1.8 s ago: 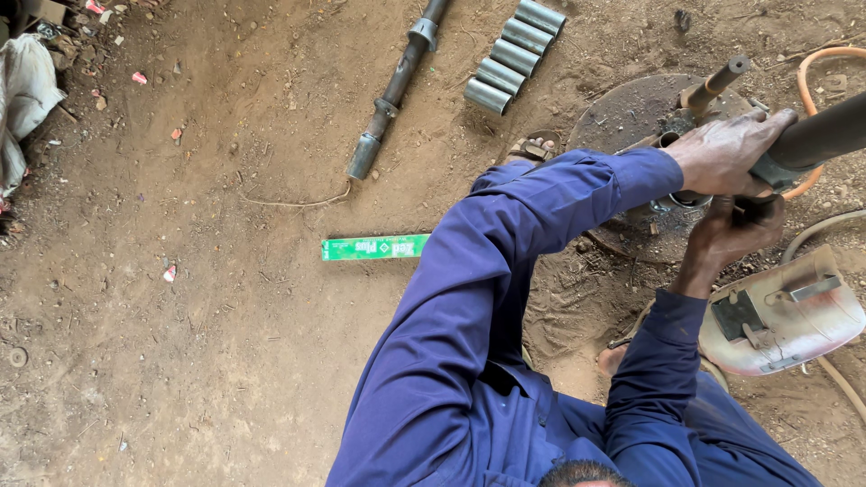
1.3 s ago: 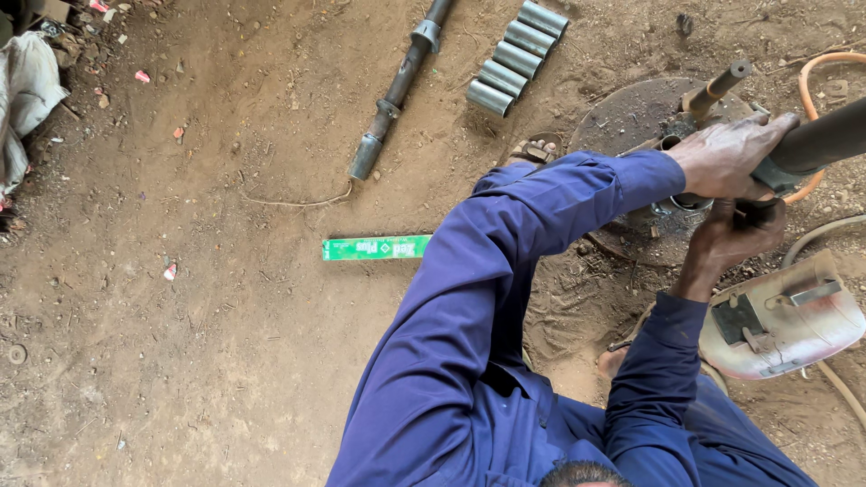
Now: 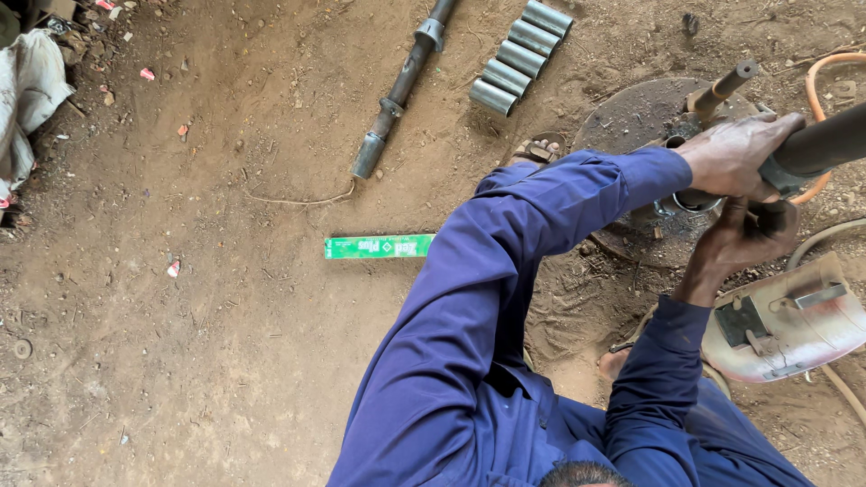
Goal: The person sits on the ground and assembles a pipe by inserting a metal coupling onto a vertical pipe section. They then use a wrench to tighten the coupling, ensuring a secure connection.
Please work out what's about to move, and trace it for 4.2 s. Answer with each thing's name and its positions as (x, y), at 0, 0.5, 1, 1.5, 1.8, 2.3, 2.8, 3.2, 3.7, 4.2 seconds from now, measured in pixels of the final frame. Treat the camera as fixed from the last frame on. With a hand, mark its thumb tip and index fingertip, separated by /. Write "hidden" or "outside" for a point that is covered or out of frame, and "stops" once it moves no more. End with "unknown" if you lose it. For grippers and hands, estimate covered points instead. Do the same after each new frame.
left hand: (784, 202)/(818, 123) (788, 203)/(815, 127) (796, 203)/(831, 105) (810, 196)/(855, 104) (801, 194)/(843, 107) (804, 197)/(845, 105) (793, 198)/(814, 130) (823, 186)/outside (790, 192)/(828, 121) (789, 194)/(825, 115)
right hand: (743, 182)/(751, 201) (743, 185)/(753, 201) (749, 183)/(768, 192) (745, 186)/(758, 205) (746, 188)/(759, 198) stops

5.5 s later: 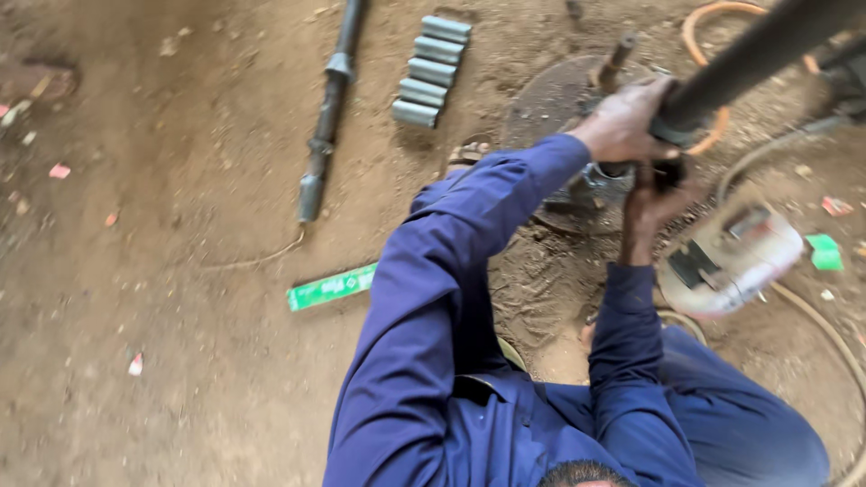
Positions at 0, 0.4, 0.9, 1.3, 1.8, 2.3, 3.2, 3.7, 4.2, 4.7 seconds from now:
long dark metal pipe with collars: (687, 108) (690, 102) (679, 111) (672, 114) (668, 115) (670, 116) (680, 109) stops
left hand: (675, 154)/(679, 88) (679, 151)/(681, 79) (657, 153)/(687, 73) (647, 152)/(679, 86) (645, 157)/(668, 89) (647, 155)/(666, 90) (654, 154)/(672, 89) (659, 151)/(677, 87) stops
right hand: (645, 152)/(661, 151) (637, 153)/(655, 157) (637, 157)/(649, 160) (634, 157)/(645, 162) (632, 157)/(644, 166) (635, 158)/(648, 161) stops

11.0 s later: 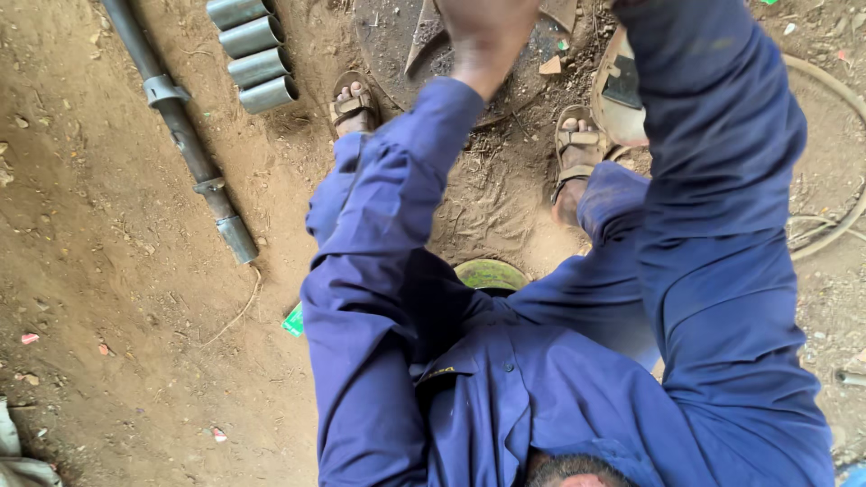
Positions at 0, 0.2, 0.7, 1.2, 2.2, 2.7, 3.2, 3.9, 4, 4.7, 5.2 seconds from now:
small dark metal coupling ring: hidden hidden hidden hidden (537, 40) hidden hidden outside outside outside outside

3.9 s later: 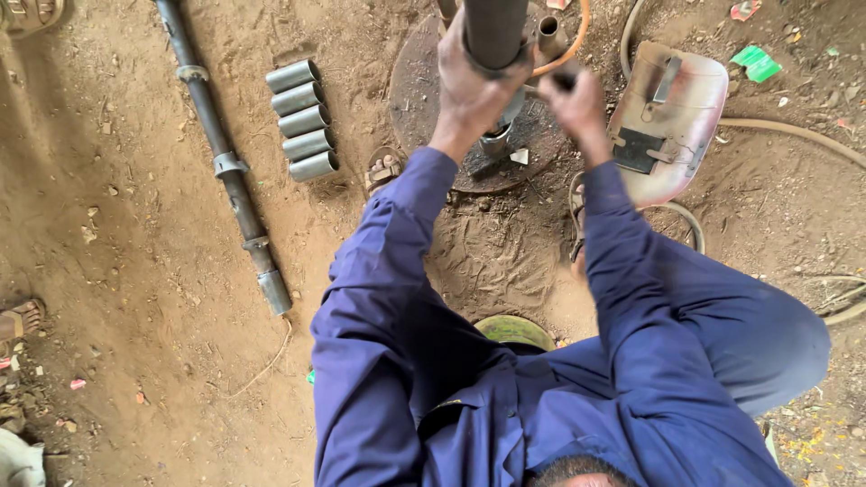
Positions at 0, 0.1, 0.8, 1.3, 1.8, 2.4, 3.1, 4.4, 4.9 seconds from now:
long dark metal pipe with collars: (495, 41) (497, 37) (487, 54) (492, 73) (469, 72) (405, 53) (401, 57) (438, 71) (426, 65)
small dark metal coupling ring: (564, 80) (578, 25) outside (489, 1) hidden hidden hidden hidden hidden
welding electrode holder with cable: hidden hidden hidden hidden hidden (716, 374) (712, 379) hidden (559, 195)
left hand: (530, 51)/(504, 14) (534, 48)/(507, 8) (535, 58)/(519, 15) (526, 68)/outside (502, 69)/(472, 39) (438, 61)/(411, 42) (398, 25)/(387, 13) (476, 81)/(433, 47) (464, 85)/(413, 47)
right hand: (539, 82)/(546, 89) (547, 42)/(561, 17) (457, 10)/outside (441, 13)/outside unknown

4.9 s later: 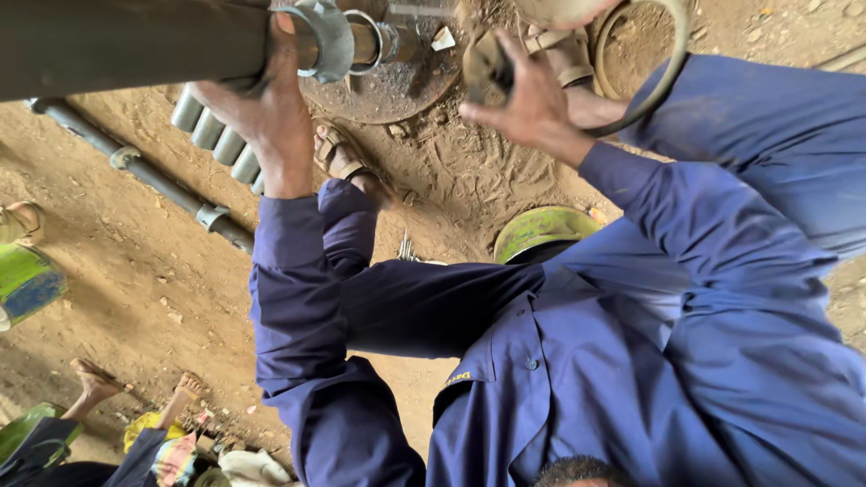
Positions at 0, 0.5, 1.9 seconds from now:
long dark metal pipe with collars: (230, 41) (238, 42) (272, 24)
welding electrode holder with cable: (489, 70) (467, 70) (466, 42)
left hand: (284, 32)/(203, 29) (291, 30)/(218, 21) (306, 4)/outside
right hand: (466, 113)/(505, 23) (456, 122)/(482, 25) (461, 98)/outside

